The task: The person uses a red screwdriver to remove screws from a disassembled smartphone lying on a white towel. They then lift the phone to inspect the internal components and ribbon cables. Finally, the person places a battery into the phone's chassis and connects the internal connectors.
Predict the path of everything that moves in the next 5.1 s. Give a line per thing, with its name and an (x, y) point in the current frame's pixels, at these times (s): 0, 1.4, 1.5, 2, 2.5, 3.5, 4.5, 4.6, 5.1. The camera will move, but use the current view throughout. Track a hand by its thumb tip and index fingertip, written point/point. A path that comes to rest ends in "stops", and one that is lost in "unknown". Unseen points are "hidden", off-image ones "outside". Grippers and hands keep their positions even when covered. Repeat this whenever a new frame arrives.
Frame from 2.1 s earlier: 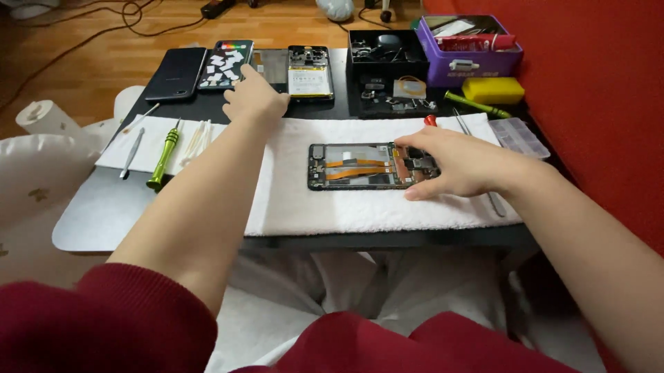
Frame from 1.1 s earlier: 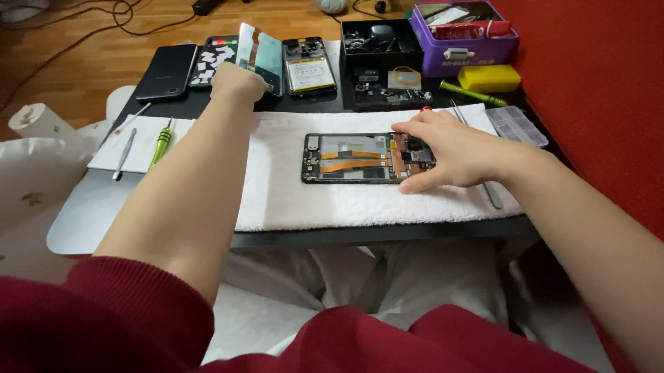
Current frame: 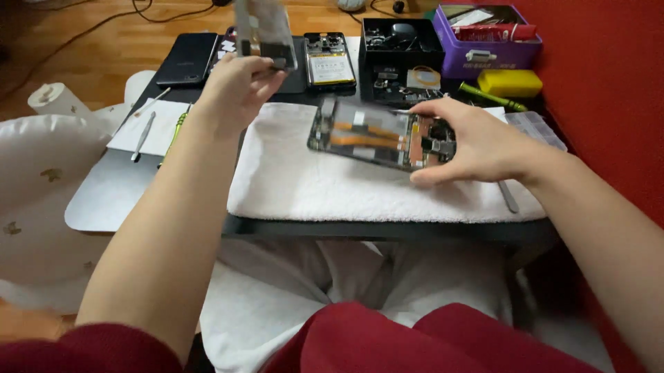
open smartphone chassis with orange ribbon cables: (381, 135) (334, 96) (328, 92) (317, 94) (319, 88) (320, 93) (344, 113) (346, 119) (348, 121)
phone display panel with silver back: (265, 29) (256, 31) (253, 27) (255, 26) (245, 27) (241, 62) (314, 136) (267, 82) (270, 82)
left hand: (267, 65)/(258, 57) (342, 136)/(329, 89) (343, 137)/(330, 89) (346, 144)/(338, 90) (347, 158)/(342, 98) (312, 118)/(346, 102) (267, 83)/(275, 103) (266, 81)/(275, 100) (271, 85)/(282, 99)
right hand: (416, 179)/(412, 111) (365, 179)/(390, 89) (358, 177)/(385, 88) (346, 175)/(369, 94) (345, 164)/(375, 85) (345, 165)/(374, 84) (381, 183)/(392, 96) (382, 187)/(391, 103) (386, 183)/(390, 100)

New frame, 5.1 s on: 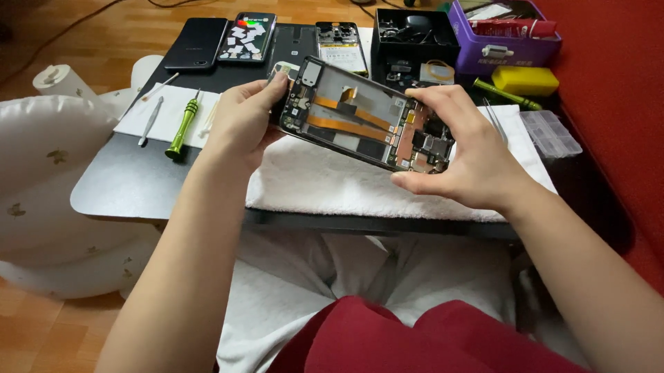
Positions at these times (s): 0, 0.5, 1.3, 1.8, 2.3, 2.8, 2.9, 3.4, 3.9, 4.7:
open smartphone chassis with orange ribbon cables: (363, 115) (363, 117) (362, 120) (363, 124) (365, 137) (362, 156) (361, 156) (365, 162) stops
left hand: (285, 75)/(295, 89) (292, 73)/(314, 91) (300, 85)/(317, 100) (297, 94)/(301, 98) (299, 118)/(301, 114) (337, 134)/(338, 136) (343, 136)/(341, 138) (341, 135)/(340, 143) (341, 132)/(332, 155) (339, 131)/(328, 157)
right hand: (399, 180)/(407, 95) (395, 178)/(401, 95) (388, 172)/(401, 85) (438, 105)/(429, 108) (439, 118)/(433, 132) (429, 134)/(428, 132) (423, 135)/(427, 132) (375, 136)/(388, 144) (381, 149)/(389, 147) (379, 148)/(388, 149)

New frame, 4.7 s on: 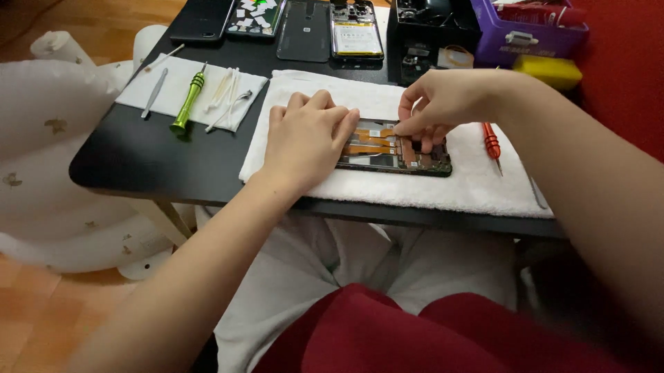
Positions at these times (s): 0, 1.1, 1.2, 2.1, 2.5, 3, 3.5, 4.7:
left hand: (355, 113)/(341, 139) (357, 114)/(350, 127) (356, 113)/(349, 129) (356, 115)/(351, 129) (356, 114)/(351, 129) (356, 114)/(350, 129) (356, 115)/(351, 129) (375, 124)/(353, 122)
right hand: (394, 132)/(403, 135) (397, 133)/(408, 125) (397, 133)/(408, 125) (398, 133)/(412, 126) (399, 130)/(408, 126) (397, 135)/(412, 125) (396, 136)/(406, 124) (390, 117)/(399, 130)

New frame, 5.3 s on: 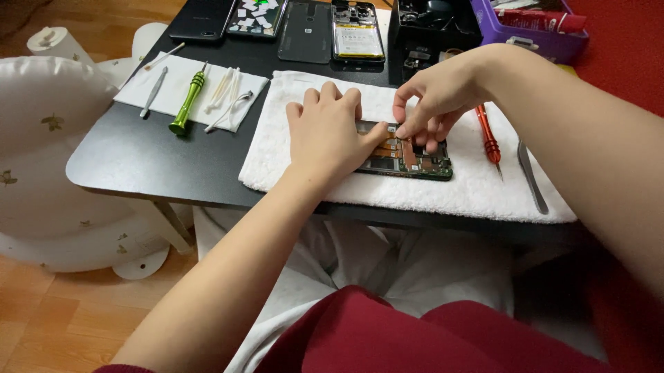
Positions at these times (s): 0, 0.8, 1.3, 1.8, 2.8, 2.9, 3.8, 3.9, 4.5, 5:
open smartphone chassis with orange ribbon cables: (382, 149) (382, 149) (382, 149) (382, 149) (379, 149) (378, 150) (385, 134) (384, 129) (382, 95) (391, 95)
left hand: (381, 124)/(353, 124) (379, 125)/(353, 123) (379, 127)/(354, 123) (381, 126)/(354, 123) (356, 186)/(349, 118) (356, 188)/(348, 117) (348, 113)/(328, 80) (318, 108)/(317, 91) (314, 84)/(314, 79) (323, 82)/(322, 78)
right hand: (400, 136)/(404, 126) (404, 134)/(404, 121) (397, 133)/(406, 128) (392, 136)/(406, 132) (397, 138)/(403, 127) (398, 138)/(405, 127) (409, 123)/(406, 121) (408, 119)/(405, 113) (430, 68)/(427, 87) (461, 73)/(448, 93)

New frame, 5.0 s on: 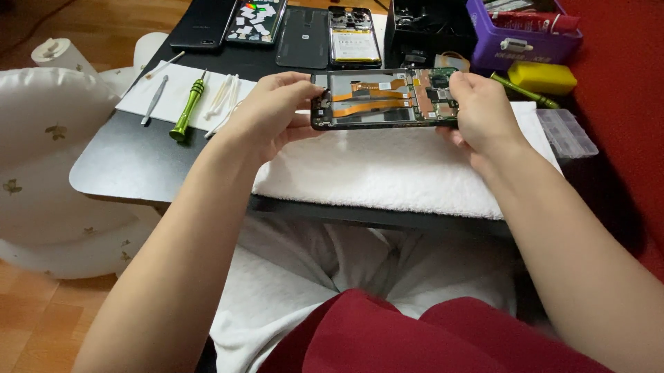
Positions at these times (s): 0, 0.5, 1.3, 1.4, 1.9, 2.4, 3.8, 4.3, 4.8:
open smartphone chassis with orange ribbon cables: (386, 98) (385, 104) (388, 107) (388, 104) (387, 105) (388, 108) (380, 137) (374, 141) (374, 141)
left hand: (318, 88)/(318, 84) (325, 87)/(319, 89) (323, 93)/(323, 91) (325, 86)/(324, 85) (318, 104)/(326, 94) (321, 105)/(323, 93) (386, 159)/(380, 105) (384, 165)/(375, 119) (390, 169)/(370, 120)
right hand: (455, 76)/(443, 96) (456, 86)/(441, 93) (453, 90)/(439, 100) (456, 89)/(440, 100) (454, 89)/(438, 103) (456, 91)/(443, 105) (438, 119)/(448, 144) (346, 51)/(361, 39) (317, 55)/(363, 47)

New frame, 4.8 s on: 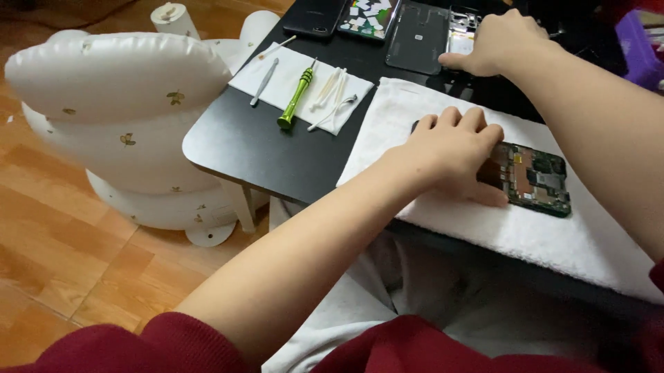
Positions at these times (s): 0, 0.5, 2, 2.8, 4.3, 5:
white phone battery with yellow edge: (464, 46) (468, 57) (519, 62) (508, 145) (458, 151) (467, 151)
left hand: (507, 205)/(491, 143) (508, 209)/(496, 143) (515, 204)/(497, 146) (418, 128)/(438, 112) (442, 142)/(456, 129) (486, 165)/(454, 145)
right hand: (436, 58)/(490, 56) (445, 66)/(492, 68) (568, 46)/(566, 29) (568, 139)/(559, 148) (500, 153)/(514, 160) (496, 156)/(517, 163)

